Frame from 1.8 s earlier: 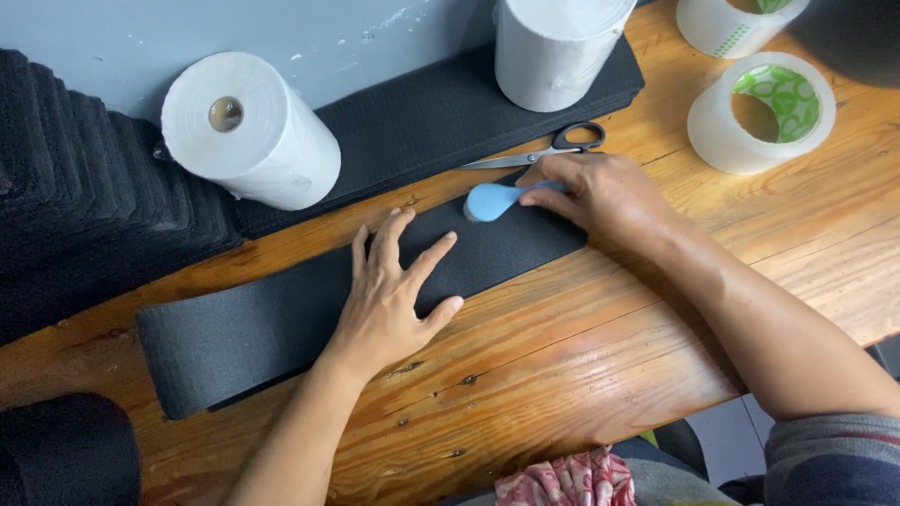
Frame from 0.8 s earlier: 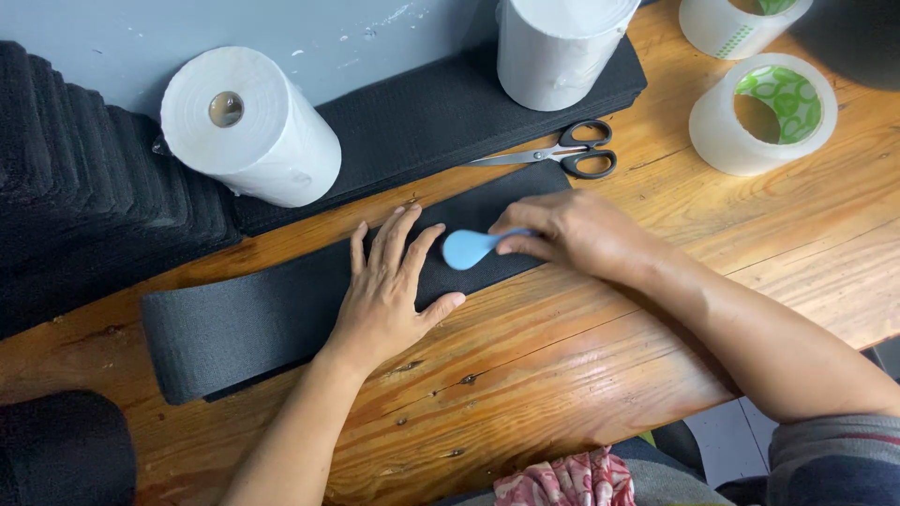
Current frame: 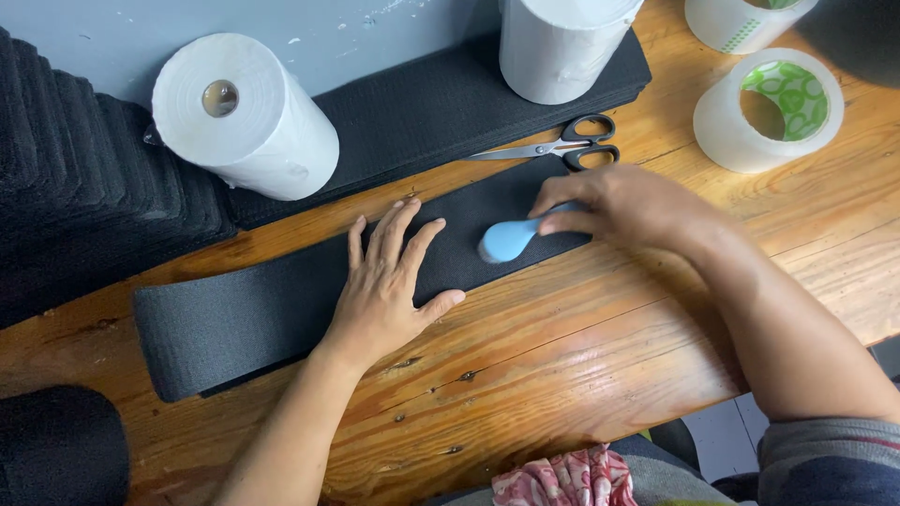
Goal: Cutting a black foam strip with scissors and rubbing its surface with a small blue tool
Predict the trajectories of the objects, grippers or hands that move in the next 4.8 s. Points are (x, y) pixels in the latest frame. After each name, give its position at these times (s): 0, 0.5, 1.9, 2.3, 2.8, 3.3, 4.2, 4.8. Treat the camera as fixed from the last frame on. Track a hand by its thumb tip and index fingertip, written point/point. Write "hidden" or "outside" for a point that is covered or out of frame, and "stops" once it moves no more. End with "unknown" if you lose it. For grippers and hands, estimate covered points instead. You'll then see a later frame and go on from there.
small blue brush: (517, 235) (502, 241) (487, 201) (499, 177) (516, 162) (515, 167) (490, 211) (505, 212)
black foam strip: (366, 275) (366, 276) (370, 276) (380, 275) (384, 273) (397, 270) stops
right hand: (537, 234)/(534, 221) (520, 239)/(516, 226) (508, 204)/(509, 193) (525, 184)/(522, 168) (541, 166)/(542, 153) (540, 168)/(543, 157) (509, 210)/(509, 199) (523, 211)/(519, 200)

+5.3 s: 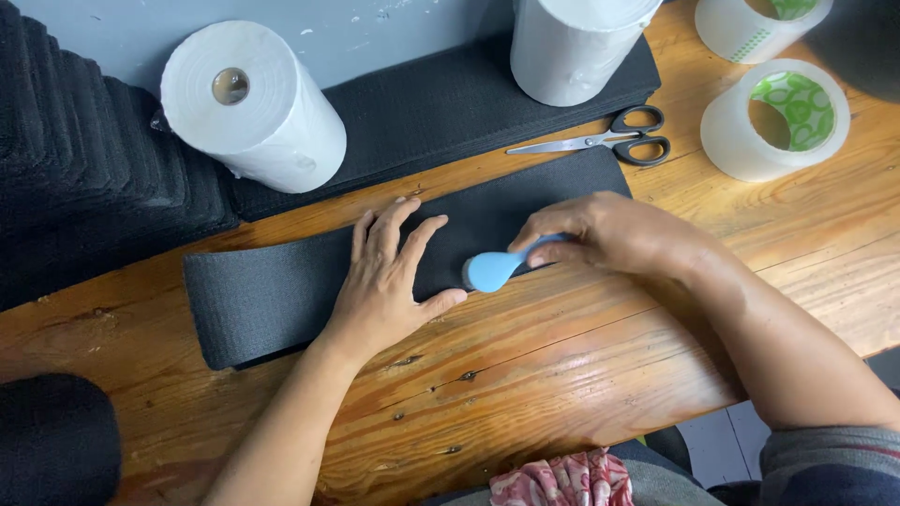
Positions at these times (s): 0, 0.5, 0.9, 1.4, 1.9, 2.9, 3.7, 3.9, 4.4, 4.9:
small blue brush: (503, 264) (489, 236) (498, 200) (498, 196) (500, 193) (481, 222) (500, 194) (490, 212) (484, 233) (493, 217)
black foam strip: (408, 263) (410, 264) (408, 265) (412, 267) (431, 260) (439, 256) (439, 256) (444, 257) stops
left hand: (463, 295)/(445, 217) (464, 295)/(446, 217) (462, 294)/(444, 218) (462, 302)/(452, 227) (481, 297)/(454, 232) (461, 300)/(446, 233) (462, 301)/(437, 217) (462, 301)/(437, 217) (463, 302)/(440, 216) (445, 310)/(430, 225)
right hand: (516, 264)/(508, 257) (507, 238)/(501, 227) (512, 211)/(522, 195) (520, 207)/(522, 190) (526, 204)/(525, 190) (495, 230)/(496, 220) (530, 203)/(527, 185) (515, 225)/(514, 204) (508, 242)/(500, 221) (513, 220)/(509, 206)

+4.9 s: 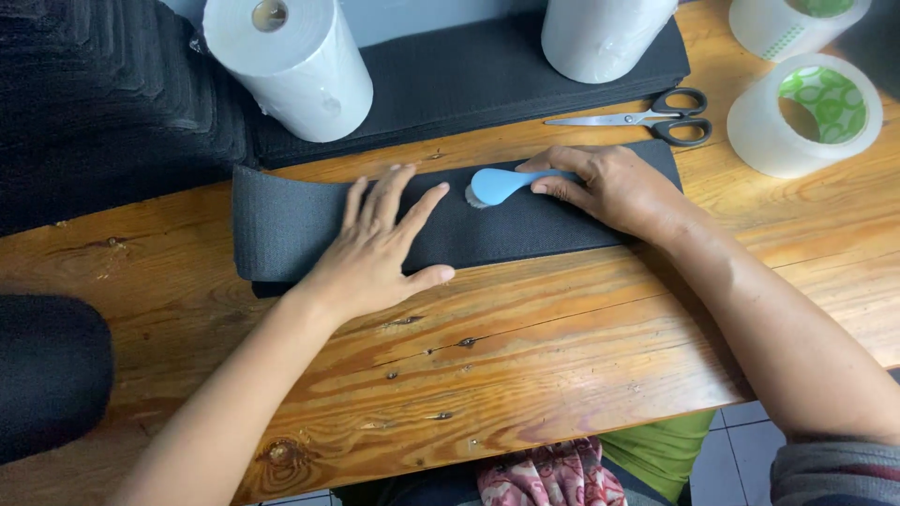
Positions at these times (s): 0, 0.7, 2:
small blue brush: (508, 183) (494, 169) (459, 177)
black foam strip: (458, 221) (435, 220) (442, 221)
left hand: (450, 275)/(444, 186) (375, 279)/(366, 206) (366, 279)/(347, 201)
right hand: (528, 186)/(525, 174) (527, 166)/(523, 151) (486, 191)/(478, 165)

